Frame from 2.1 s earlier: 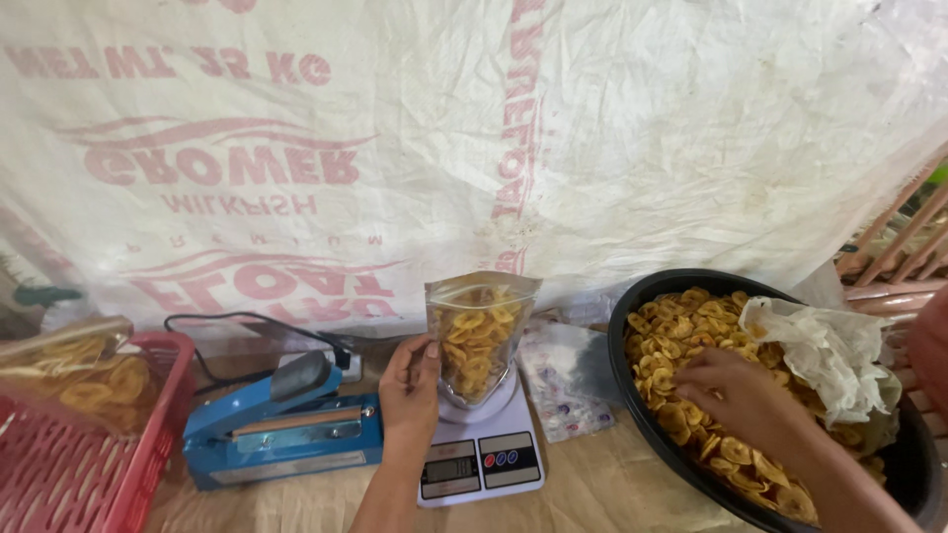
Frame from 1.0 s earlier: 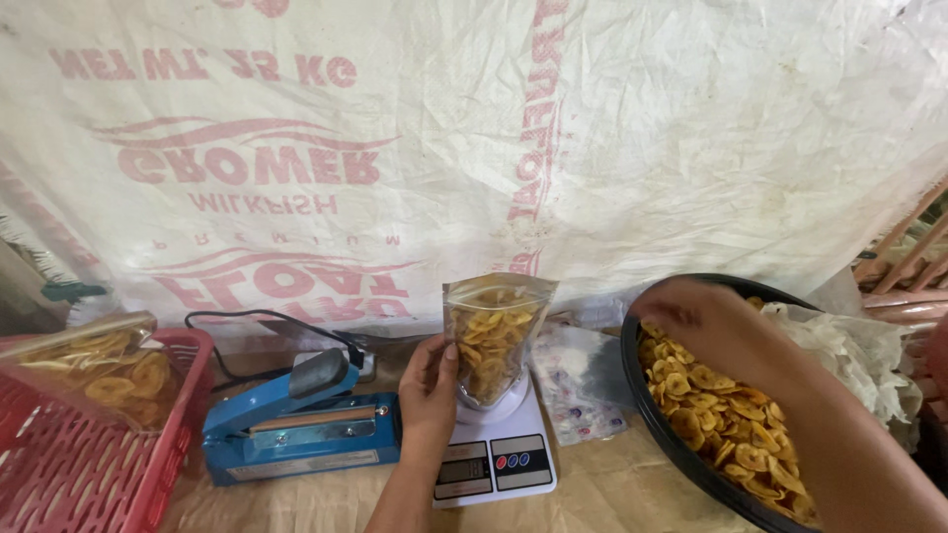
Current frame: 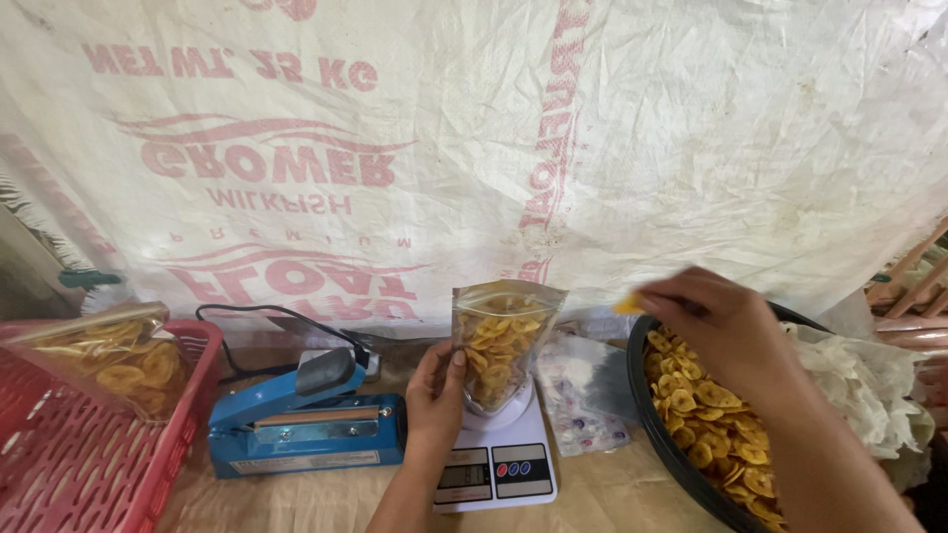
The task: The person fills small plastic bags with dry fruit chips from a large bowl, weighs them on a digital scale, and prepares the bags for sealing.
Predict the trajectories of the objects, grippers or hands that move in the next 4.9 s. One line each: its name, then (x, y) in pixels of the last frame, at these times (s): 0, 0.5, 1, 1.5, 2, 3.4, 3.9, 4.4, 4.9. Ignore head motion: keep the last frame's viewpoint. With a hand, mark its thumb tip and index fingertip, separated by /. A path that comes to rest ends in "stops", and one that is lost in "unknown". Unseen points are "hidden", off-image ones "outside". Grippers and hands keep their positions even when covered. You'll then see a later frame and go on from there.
yellow banana chip: hidden hidden hidden hidden hidden (714, 411) (682, 343) (505, 279) hidden
right hand: (645, 303)/(642, 299) (545, 273)/(536, 257) (691, 441)/(686, 384) (706, 378)/(705, 371) (742, 415)/(737, 410) (713, 409)/(705, 389) (686, 342)/(699, 332) (507, 280)/(508, 273) (587, 278)/(582, 269)

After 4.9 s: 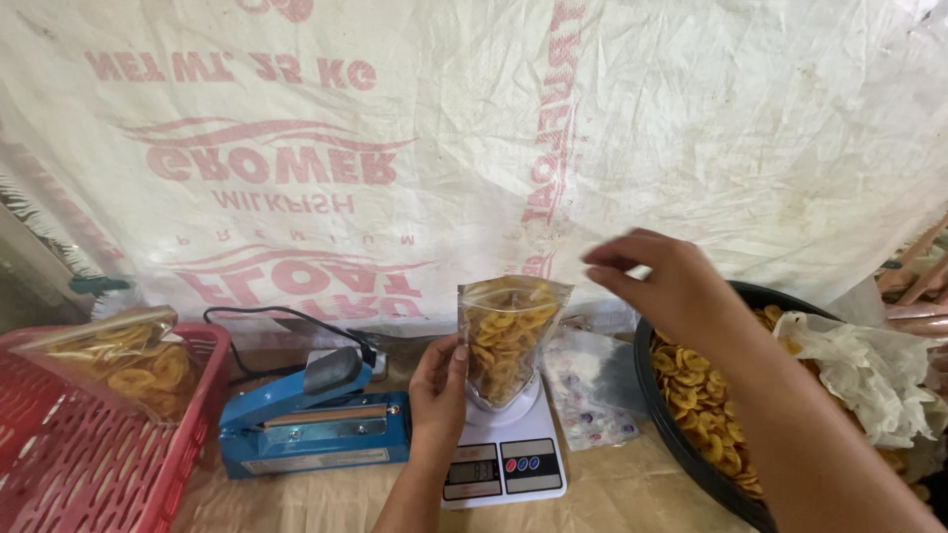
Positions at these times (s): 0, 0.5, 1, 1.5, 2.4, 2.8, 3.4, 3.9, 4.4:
right hand: (594, 273)/(588, 264) (717, 459)/(689, 400) (723, 460)/(690, 399) (726, 461)/(693, 403) (758, 373)/(750, 359) (730, 393)/(734, 373) (715, 403)/(715, 384) (702, 433)/(704, 416) (727, 373)/(728, 369)

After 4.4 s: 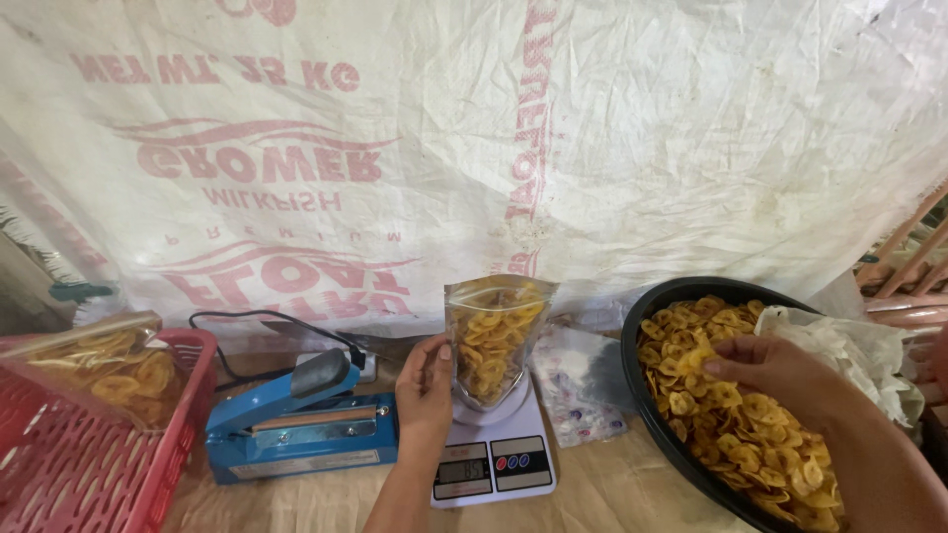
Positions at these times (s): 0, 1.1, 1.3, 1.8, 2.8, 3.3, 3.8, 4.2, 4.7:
yellow banana chip: (699, 361) (481, 280) hidden hidden hidden hidden hidden hidden hidden
right hand: (709, 365)/(711, 362) (490, 283)/(488, 266) (509, 276)/(507, 267) (734, 387)/(753, 372) (749, 401)/(748, 387) (780, 358)/(773, 351) (723, 433)/(724, 410) (748, 389)/(736, 371) (742, 372)/(730, 358)

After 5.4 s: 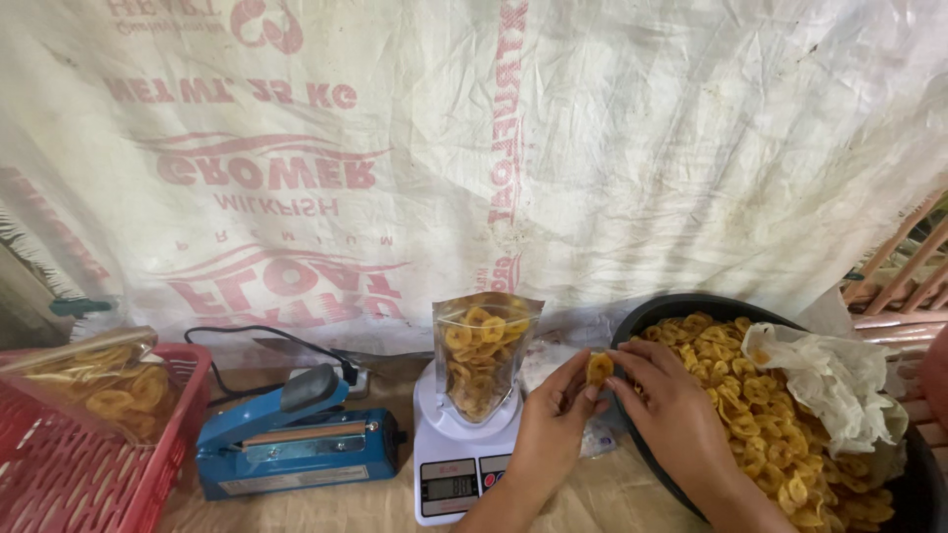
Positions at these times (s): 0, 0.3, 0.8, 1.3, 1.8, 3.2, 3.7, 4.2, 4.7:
stuck-together banana chips: (598, 369) (603, 370) (601, 376) (600, 378) (611, 396) (605, 385) hidden hidden hidden
left hand: (595, 385)/(592, 350) (605, 390)/(607, 355) (603, 390)/(604, 369) (603, 405)/(594, 362) (611, 422)/(611, 380) (592, 399)/(599, 386) (592, 395)/(598, 387) (589, 392)/(594, 387) (482, 372)/(464, 352)
right hand: (615, 381)/(617, 350) (617, 400)/(610, 353) (609, 402)/(604, 356) (634, 377)/(619, 365) (620, 396)/(607, 375) (614, 384)/(612, 383) (714, 362)/(715, 359) (684, 401)/(702, 391) (644, 311)/(647, 299)

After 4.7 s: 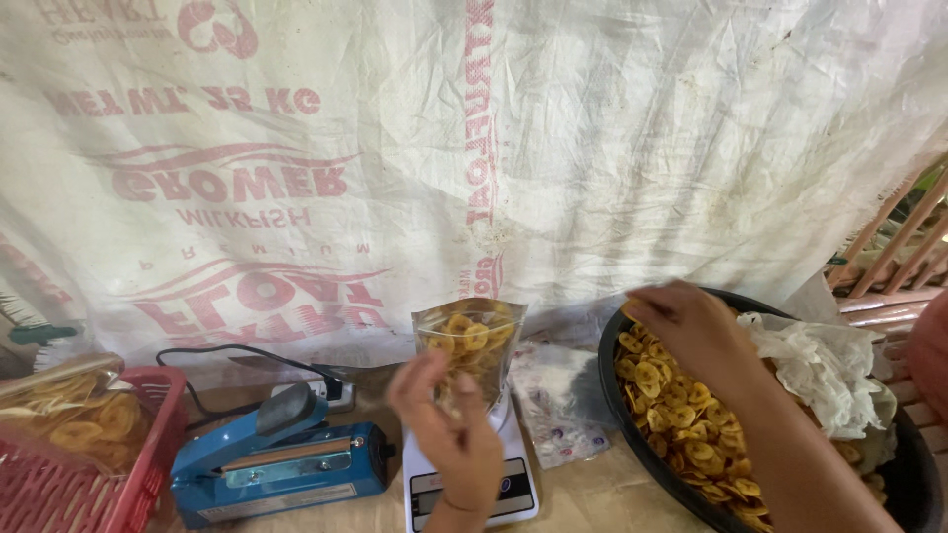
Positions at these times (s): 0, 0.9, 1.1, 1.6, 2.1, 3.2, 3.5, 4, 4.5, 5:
left hand: (463, 379)/(444, 360) (413, 374)/(408, 352) (414, 374)/(412, 353) (413, 372)/(411, 353) (414, 374)/(412, 353) (410, 371)/(410, 352) (412, 371)/(410, 352) (412, 373)/(415, 355) (399, 364)/(404, 343) (406, 361)/(412, 343)
right hand: (628, 308)/(631, 295) (651, 302)/(649, 291) (700, 357)/(707, 346) (715, 407)/(713, 378) (727, 458)/(764, 412) (694, 377)/(697, 365) (681, 372)/(683, 363) (513, 276)/(507, 259) (559, 297)/(558, 286) (545, 337)/(537, 320)

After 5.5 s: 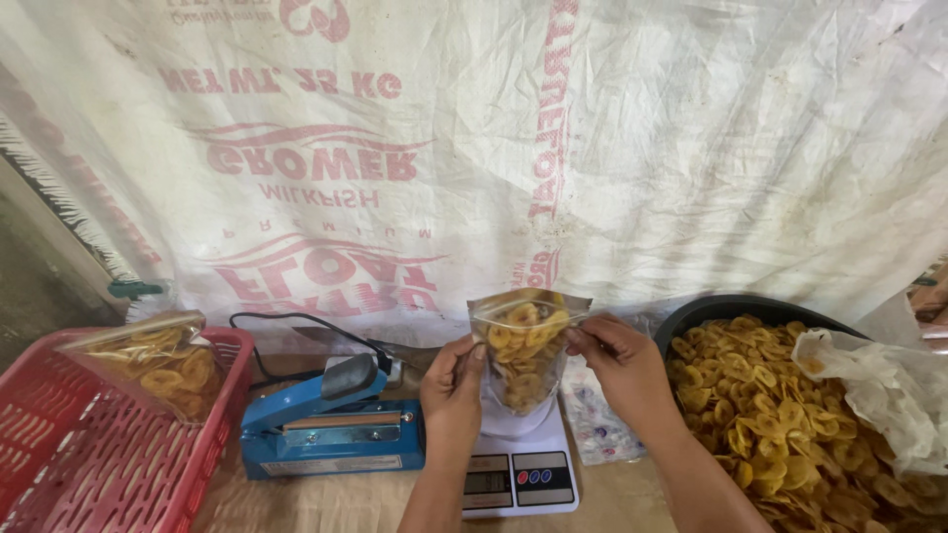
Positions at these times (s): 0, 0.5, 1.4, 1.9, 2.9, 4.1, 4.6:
clear stand-up pouch of banana chips: (524, 351) (524, 357) (517, 355) (511, 353) (523, 356) (517, 373) (521, 388)
left hand: (481, 353)/(485, 343) (481, 351)/(484, 339) (470, 348)/(474, 335) (472, 349)/(479, 342) (514, 376)/(481, 322) (511, 371)/(504, 352) (514, 372)/(507, 343)
right hand: (572, 338)/(571, 338) (578, 339)/(583, 326) (569, 330)/(569, 325) (556, 330)/(548, 310) (552, 341)/(577, 276) (550, 329)/(538, 314) (543, 334)/(536, 337)

